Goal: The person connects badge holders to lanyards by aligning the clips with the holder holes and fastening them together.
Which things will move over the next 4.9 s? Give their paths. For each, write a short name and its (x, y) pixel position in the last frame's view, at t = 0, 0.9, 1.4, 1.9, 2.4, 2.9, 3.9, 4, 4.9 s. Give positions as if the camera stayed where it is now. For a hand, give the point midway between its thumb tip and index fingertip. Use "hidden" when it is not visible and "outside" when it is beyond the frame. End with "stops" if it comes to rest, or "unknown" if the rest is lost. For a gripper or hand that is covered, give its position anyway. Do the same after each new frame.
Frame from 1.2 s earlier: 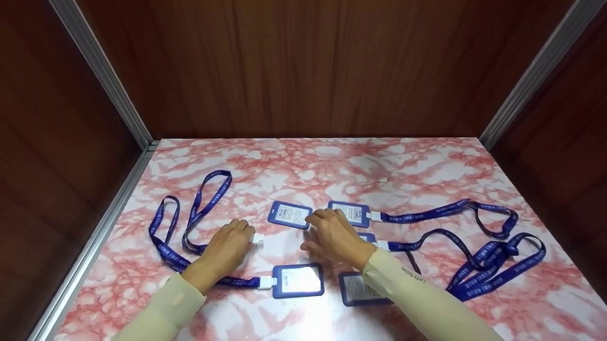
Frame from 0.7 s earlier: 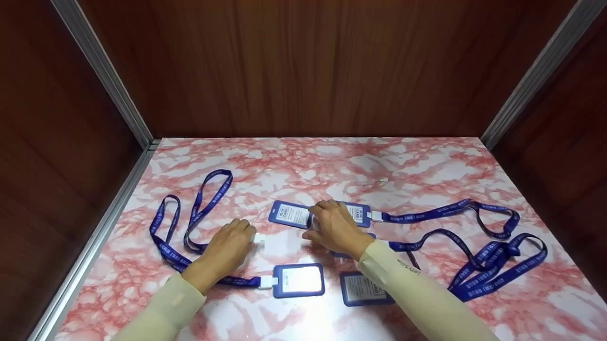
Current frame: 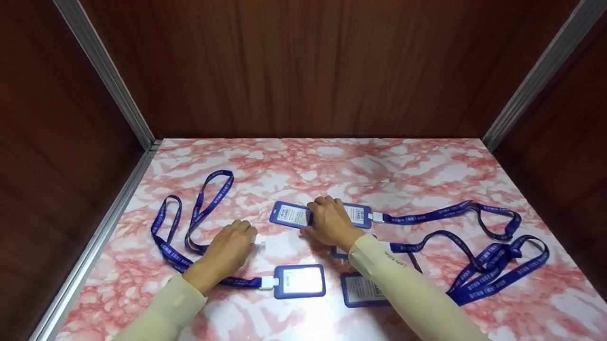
left hand: (260, 239) (259, 239) (260, 236) (262, 234) (260, 229) (263, 227) (266, 226) stops

